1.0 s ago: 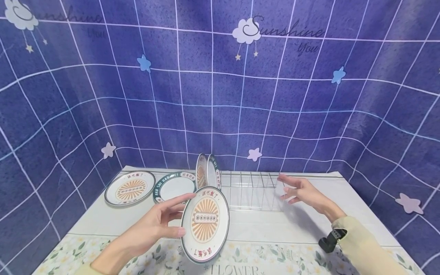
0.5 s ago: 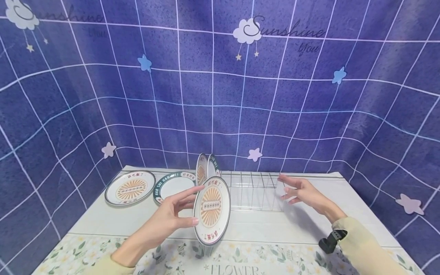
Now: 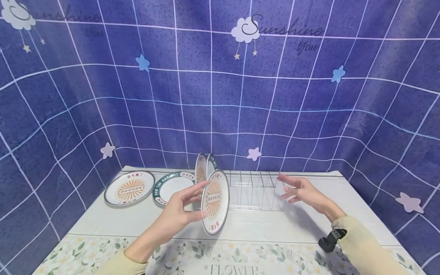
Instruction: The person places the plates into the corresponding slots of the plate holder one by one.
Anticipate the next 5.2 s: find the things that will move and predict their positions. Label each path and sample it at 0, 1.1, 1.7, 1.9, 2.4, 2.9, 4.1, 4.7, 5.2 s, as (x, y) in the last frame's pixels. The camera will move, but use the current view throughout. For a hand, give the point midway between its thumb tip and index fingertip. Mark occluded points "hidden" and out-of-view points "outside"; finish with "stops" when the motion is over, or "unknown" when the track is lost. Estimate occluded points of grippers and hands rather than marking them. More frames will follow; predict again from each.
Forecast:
white plate with orange sunburst: (215, 202) (221, 188) (223, 185) (224, 184) (223, 182) stops
left hand: (204, 197) (214, 188) (217, 183) (218, 182) (219, 180) (218, 179) (217, 180) (218, 183) (213, 189)

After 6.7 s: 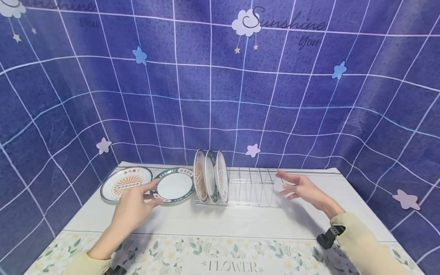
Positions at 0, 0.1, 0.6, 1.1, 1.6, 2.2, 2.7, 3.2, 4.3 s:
white plate with green lettered rim: (173, 185) (173, 185) (173, 185) (172, 185) (173, 185) (172, 187) (166, 200) (162, 211) (163, 210)
left hand: (157, 189) (155, 189) (151, 189) (153, 187) (154, 188) (154, 190) (146, 202) (141, 211) (143, 198)

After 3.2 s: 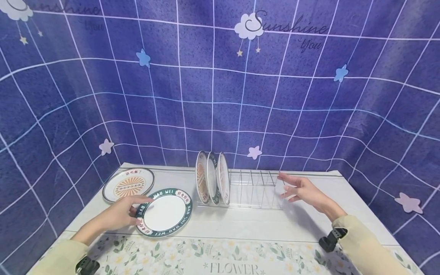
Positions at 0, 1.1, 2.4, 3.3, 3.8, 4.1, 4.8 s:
white plate with green lettered rim: (164, 212) (165, 211) (175, 218) (179, 229) (183, 234) (188, 236) (207, 232)
left hand: (143, 212) (145, 199) (154, 199) (162, 209) (166, 215) (169, 216) (188, 215)

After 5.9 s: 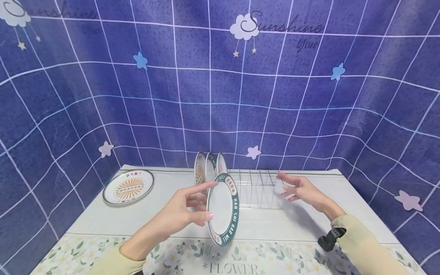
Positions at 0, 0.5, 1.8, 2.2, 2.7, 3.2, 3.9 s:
white plate with green lettered rim: (223, 209) (226, 201) (234, 185) (235, 181) stops
left hand: (210, 199) (215, 192) (231, 180) (232, 176) stops

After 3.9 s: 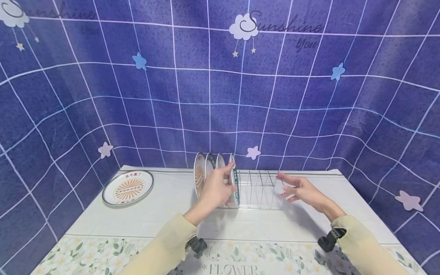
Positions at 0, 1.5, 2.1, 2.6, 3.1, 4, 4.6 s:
left hand: (231, 174) (226, 174) (204, 173) (174, 176) (150, 175) (119, 184) (109, 190)

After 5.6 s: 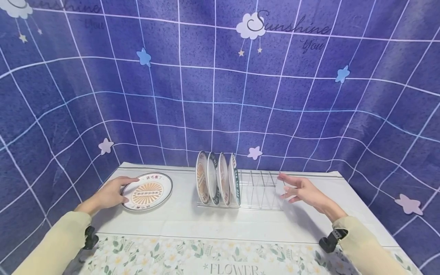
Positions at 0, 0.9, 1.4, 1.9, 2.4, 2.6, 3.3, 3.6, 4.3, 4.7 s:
white plate with orange sunburst: (147, 192) (163, 205) (163, 206) (163, 212) (162, 212) (161, 209) (161, 210) (160, 210) (168, 223) (181, 232)
left hand: (128, 191) (146, 195) (146, 194) (144, 196) (145, 191) (144, 187) (142, 187) (141, 189) (145, 199) (158, 207)

